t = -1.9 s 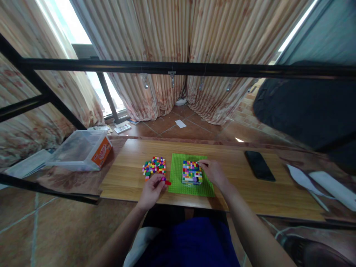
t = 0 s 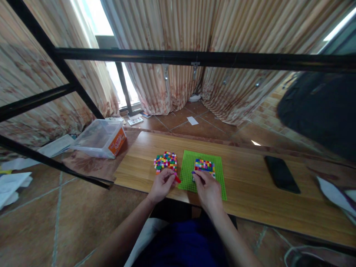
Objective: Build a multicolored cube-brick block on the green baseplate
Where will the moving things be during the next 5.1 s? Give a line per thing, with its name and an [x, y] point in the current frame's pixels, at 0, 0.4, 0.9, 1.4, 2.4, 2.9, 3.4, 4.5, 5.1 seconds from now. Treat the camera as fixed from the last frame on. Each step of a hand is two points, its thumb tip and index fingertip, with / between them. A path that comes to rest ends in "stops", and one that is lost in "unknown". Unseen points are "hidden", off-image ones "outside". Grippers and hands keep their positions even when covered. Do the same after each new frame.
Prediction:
small blue brick: [193, 173] [216, 169] [213, 165] [213, 166] [212, 165] [210, 161] [208, 160] hidden hidden
right hand: [195, 174]/[191, 174] [218, 170]/[215, 170] [214, 166]/[212, 167] [214, 165]/[212, 168] [212, 164]/[213, 167] [210, 163]/[207, 157] [209, 162]/[205, 160] [203, 169]/[199, 166] [176, 175]/[174, 179]

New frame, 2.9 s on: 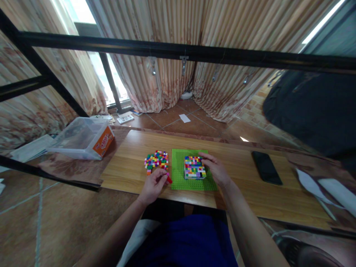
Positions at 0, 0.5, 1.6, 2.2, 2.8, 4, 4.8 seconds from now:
small magenta brick: [166, 175] [167, 175] [167, 175] [167, 173] [205, 165] [203, 163] [203, 161]
right hand: [201, 160]/[198, 155] [200, 160]/[196, 157] [194, 168]/[190, 164] [168, 175]/[165, 179] [207, 165]/[205, 167] [206, 165]/[201, 162] [204, 162]/[202, 161]

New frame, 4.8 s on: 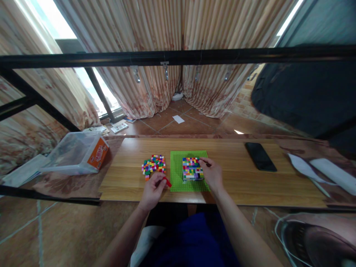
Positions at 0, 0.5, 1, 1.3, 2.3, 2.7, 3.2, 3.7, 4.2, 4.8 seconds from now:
long red brick: [168, 182] [168, 183] [166, 183] [167, 183] [202, 164] [200, 162] [200, 162] [193, 167] stops
left hand: [166, 181]/[165, 178] [166, 180]/[165, 177] [165, 182]/[165, 181] [165, 183]/[166, 178] [165, 181]/[165, 176] [165, 181]/[165, 176] [165, 180]/[165, 176] [168, 177]/[168, 173] [188, 165]/[186, 157] [189, 165]/[188, 158]
right hand: [199, 160]/[198, 159] [195, 167]/[192, 165] [169, 187]/[166, 183] [171, 186]/[168, 186] [202, 166]/[201, 162] [200, 165]/[199, 162] [200, 164]/[200, 162] [197, 168]/[193, 168] [195, 166]/[193, 166] [196, 162]/[197, 159]

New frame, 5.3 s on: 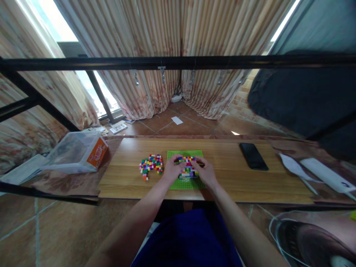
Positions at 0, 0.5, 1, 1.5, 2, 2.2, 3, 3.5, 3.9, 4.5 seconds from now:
small green brick: hidden hidden hidden hidden hidden hidden hidden [150, 176] [151, 172] [167, 178]
left hand: [186, 164]/[184, 158] [187, 164]/[185, 158] [186, 164]/[184, 159] [183, 163]/[179, 156] [185, 178]/[183, 163] [182, 177]/[180, 164] [133, 164]/[137, 159] [138, 166]/[143, 161] [139, 169]/[141, 165] [169, 181]/[168, 179]
right hand: [192, 161]/[192, 157] [192, 161]/[192, 157] [191, 161]/[192, 157] [201, 161]/[200, 157] [195, 177]/[196, 171] [199, 176]/[201, 168] [147, 175]/[143, 174] [150, 177]/[150, 177] [152, 174]/[150, 173] [169, 181]/[164, 178]

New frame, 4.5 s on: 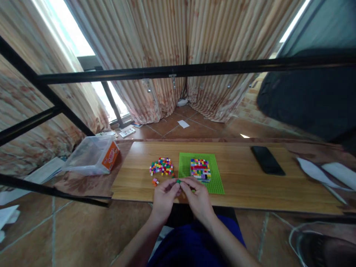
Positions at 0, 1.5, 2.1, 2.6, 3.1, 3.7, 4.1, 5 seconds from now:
right hand: [182, 184]/[176, 181] [210, 160]/[205, 161] [208, 161]/[204, 162] [208, 171]/[204, 170] [183, 183]/[178, 184] [198, 177]/[194, 175] [214, 164]/[211, 164] [211, 161]/[209, 162]

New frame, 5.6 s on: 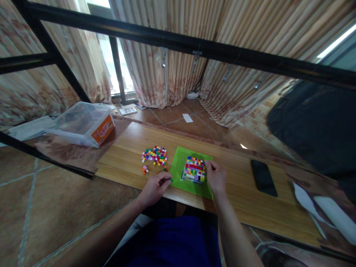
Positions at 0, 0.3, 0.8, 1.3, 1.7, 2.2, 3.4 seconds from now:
small green brick: [171, 179] [171, 179] [171, 177] [172, 180] [207, 169] [201, 168] [203, 163]
right hand: [206, 161]/[203, 163] [206, 161]/[202, 163] [191, 181]/[187, 176] [177, 181]/[171, 178] [209, 170]/[207, 169] [202, 169]/[201, 169] [203, 163]/[204, 160]

